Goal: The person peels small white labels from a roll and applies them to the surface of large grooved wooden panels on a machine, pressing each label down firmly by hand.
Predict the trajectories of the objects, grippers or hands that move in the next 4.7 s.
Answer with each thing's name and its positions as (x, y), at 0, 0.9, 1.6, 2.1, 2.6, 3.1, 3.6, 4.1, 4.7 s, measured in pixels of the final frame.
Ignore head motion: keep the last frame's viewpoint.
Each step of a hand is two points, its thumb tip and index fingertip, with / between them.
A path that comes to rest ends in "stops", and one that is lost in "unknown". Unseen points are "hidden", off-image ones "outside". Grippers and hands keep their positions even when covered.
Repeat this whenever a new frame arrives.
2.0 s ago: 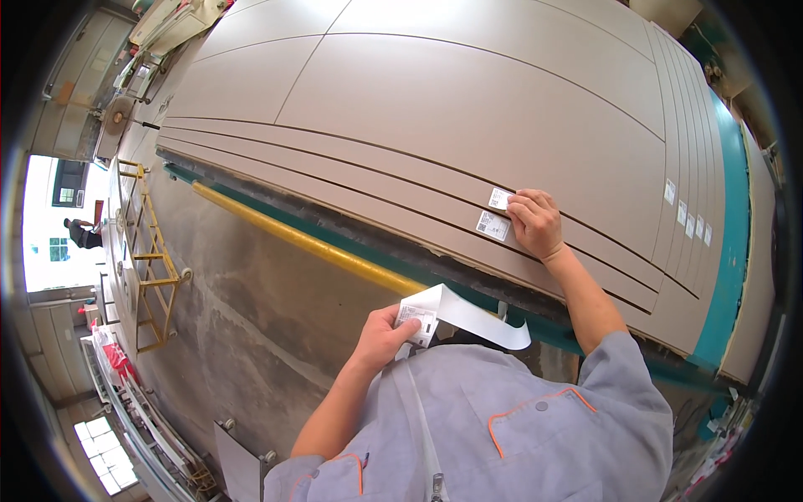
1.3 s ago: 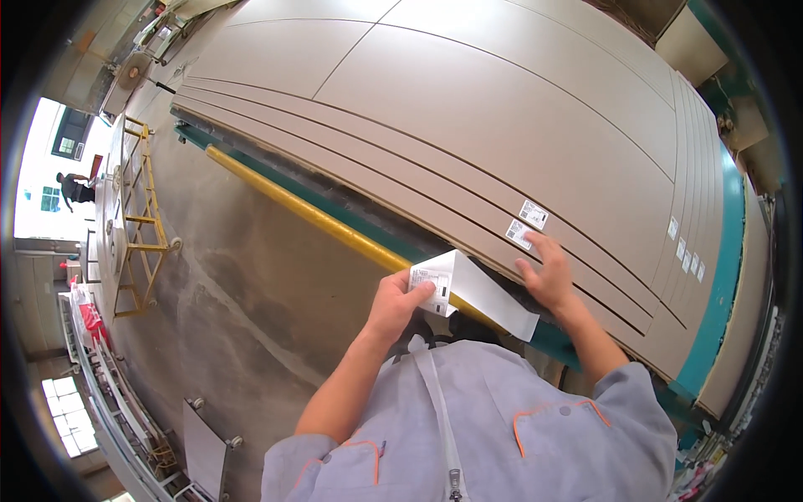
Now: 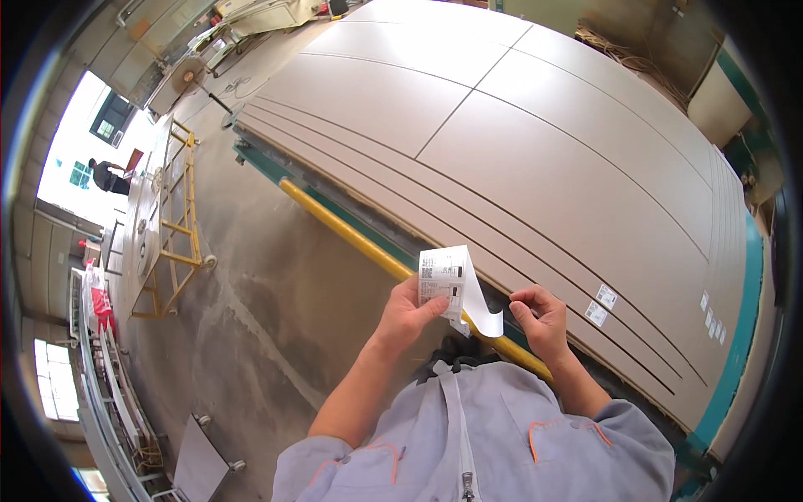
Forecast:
long white label backing strip: (452, 276) (465, 225) (453, 201) (435, 219) (457, 216) (458, 222) (463, 200) (542, 273) (554, 281)
left hand: (445, 300)/(449, 275) (426, 251)/(437, 224) (416, 224)/(422, 203) (408, 239)/(409, 220) (428, 227)/(429, 207) (441, 248)/(442, 234) (449, 229)/(451, 218) (499, 301)/(513, 286) (461, 307)/(469, 304)
right hand: (515, 306)/(515, 301) (549, 445)/(508, 476) (607, 357)/(606, 356) (591, 338)/(594, 332) (592, 333)/(597, 328) (589, 338)/(596, 331) (576, 305)/(578, 296) (573, 251)/(543, 240) (600, 265)/(591, 256)

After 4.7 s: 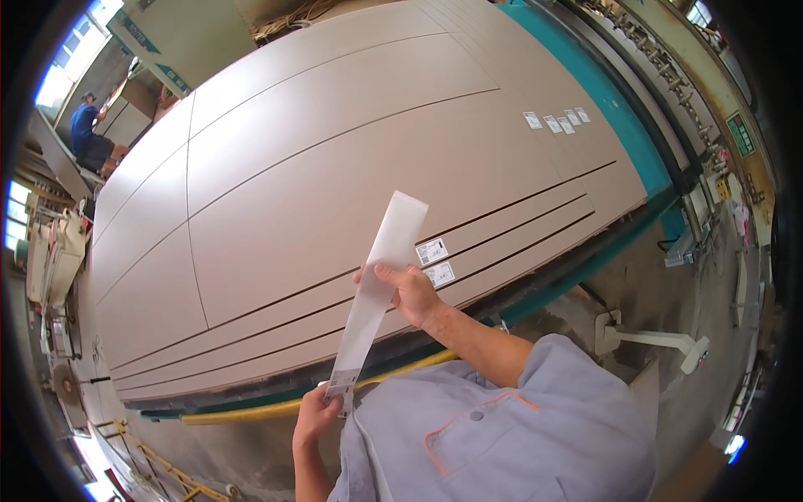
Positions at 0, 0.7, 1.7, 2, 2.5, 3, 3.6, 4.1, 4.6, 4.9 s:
long white label backing strip: (368, 311) (373, 310) (453, 268) (504, 250) (525, 241) (479, 249) (501, 267) (493, 252) (500, 264) (504, 265)
left hand: (339, 398)/(343, 387) (346, 392)/(347, 387) (438, 330)/(428, 316) (488, 315)/(475, 305) (515, 295)/(507, 290) (485, 270)/(483, 273) stops
right hand: (379, 265)/(365, 266) (383, 263)/(375, 268) (464, 260)/(455, 260) (526, 247)/(515, 251) (546, 238)/(533, 242) (539, 230)/(526, 230) (546, 179)/(541, 179) (534, 117)/(529, 116) (530, 119)/(527, 118) (528, 119)/(526, 119)

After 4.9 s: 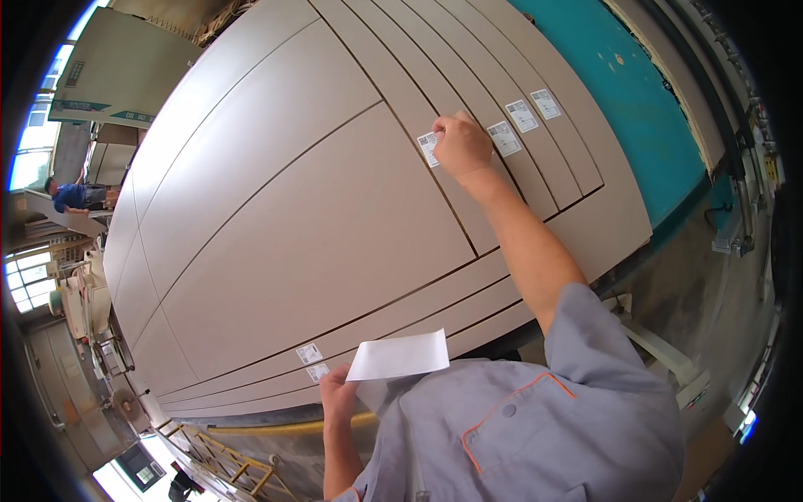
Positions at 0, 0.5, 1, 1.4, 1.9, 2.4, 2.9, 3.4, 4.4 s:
long white label backing strip: (394, 358) (383, 361) (387, 362) (390, 361) (393, 364) (399, 389) (362, 427) (326, 444) (316, 436)
small white printed label: (430, 148) (430, 148) (430, 148) (427, 144) (433, 154) (423, 259) (359, 385) (359, 354) (370, 343)
left hand: (360, 372)/(362, 368) (358, 371)/(361, 373) (358, 370)/(362, 372) (357, 371)/(361, 373) (363, 377)/(365, 374) (374, 403)/(376, 397) (342, 434)/(344, 431) (308, 443)/(311, 440) (299, 436)/(302, 436)
right hand: (441, 133)/(439, 133) (439, 142)/(436, 138) (437, 138)/(435, 135) (439, 135)/(436, 134) (447, 136)/(447, 138) (448, 238)/(444, 224) (372, 364)/(372, 361) (369, 344)/(372, 342) (380, 340)/(383, 341)

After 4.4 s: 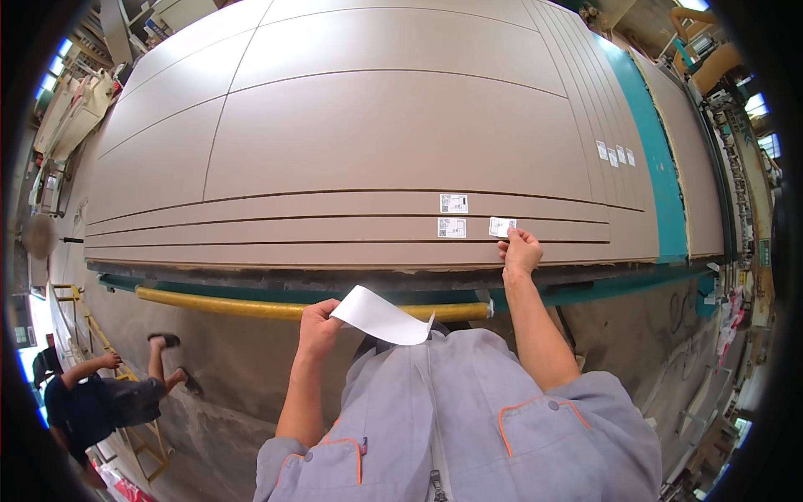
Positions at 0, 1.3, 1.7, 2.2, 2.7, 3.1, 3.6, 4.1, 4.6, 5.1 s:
small white printed label: (452, 227) (452, 227) (452, 227) (452, 227) (452, 227) (452, 227) (452, 227) (449, 227) (493, 201) (493, 205)
right hand: (512, 227)/(512, 231) (498, 247)/(515, 222) (479, 262)/(499, 229) (467, 227)/(468, 221) (468, 226)/(467, 222) (467, 231)/(467, 222) (463, 225)/(465, 222) (462, 224)/(465, 221) (502, 195)/(500, 192) (501, 198)/(502, 196)

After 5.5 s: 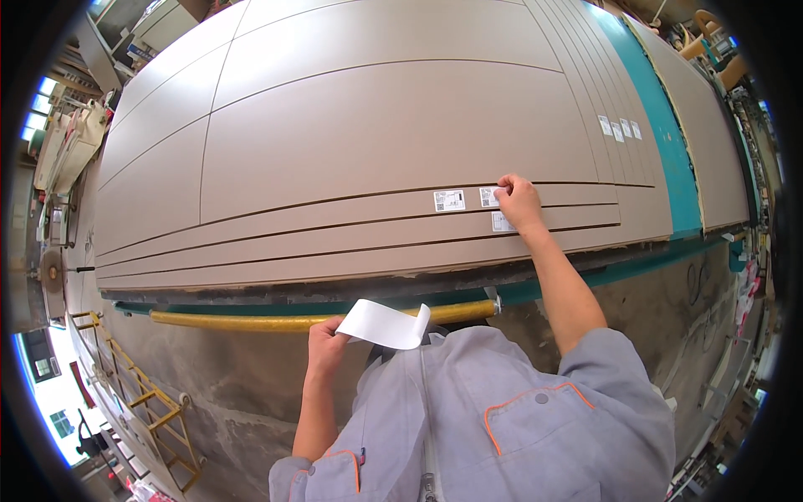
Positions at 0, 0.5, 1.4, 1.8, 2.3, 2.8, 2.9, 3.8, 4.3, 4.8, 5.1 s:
long white label backing strip: (380, 325) (387, 322) (384, 323) (382, 327) (387, 326) (384, 330) (384, 329) (378, 362) (387, 362) (384, 360) (369, 359)
small white printed label: (449, 200) (449, 200) (449, 200) (449, 200) (449, 200) (449, 201) (449, 200) (318, 148) (395, 125) (388, 124) (391, 115)
left hand: (355, 326)/(357, 323) (355, 324)/(357, 325) (354, 328)/(356, 326) (354, 334)/(355, 331) (356, 331)/(356, 330) (353, 333)/(355, 332) (354, 334)/(356, 332) (357, 377)/(359, 372) (366, 374)/(369, 366) (365, 372)/(368, 373) (347, 369)/(350, 367)
right hand: (499, 191)/(501, 185) (480, 226)/(495, 191) (469, 202)/(471, 193) (469, 197)/(466, 193) (468, 202)/(467, 192) (465, 194)/(467, 191) (465, 191)/(466, 191) (336, 135)/(337, 127) (404, 110)/(383, 101) (390, 146)/(387, 111) (387, 150)/(384, 115)

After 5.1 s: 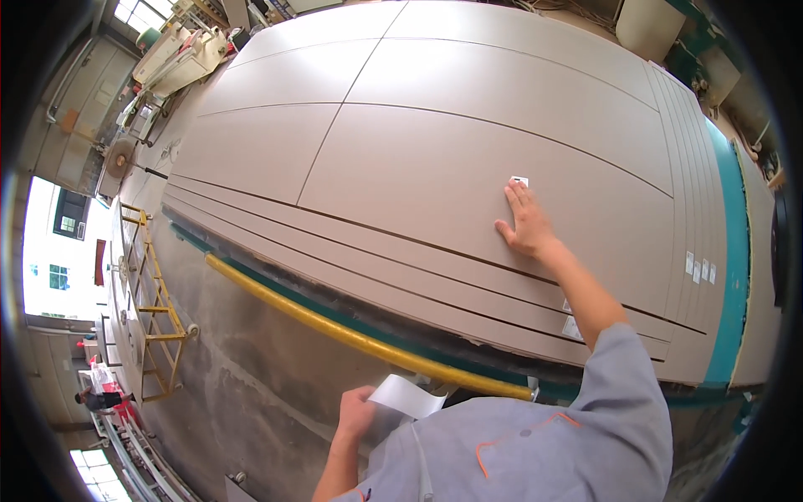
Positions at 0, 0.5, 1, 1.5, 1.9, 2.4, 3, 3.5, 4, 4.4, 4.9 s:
long white label backing strip: (404, 397) (264, 342) (200, 357) (182, 332) (181, 281) (198, 252) (191, 245) (183, 228) (186, 208) (208, 221) (271, 228)
small white printed label: hidden hidden (190, 351) (170, 322) (174, 265) (207, 170) (237, 145) stops
small white printed label: hidden hidden hidden hidden hidden hidden hidden (180, 226) (189, 193) (212, 203) (278, 201)
left hand: (380, 397)/(383, 395) (246, 338)/(255, 333) (198, 363)/(205, 352) (176, 330)/(181, 325) (182, 275)/(186, 268) (191, 258)/(197, 254) (179, 248)/(185, 246) (177, 228)/(183, 226) (186, 207)/(193, 206) (215, 209)/(221, 210) (275, 226)/(283, 227)
right hand: (501, 219)/(510, 184) (344, 309)/(347, 287) (192, 341)/(196, 347) (176, 330)/(163, 322) (179, 260)/(180, 259) (214, 164)/(217, 163) (240, 152)/(241, 149) (231, 180)/(239, 159) (185, 206)/(188, 205) (212, 210)/(209, 196) (292, 183)/(293, 185)

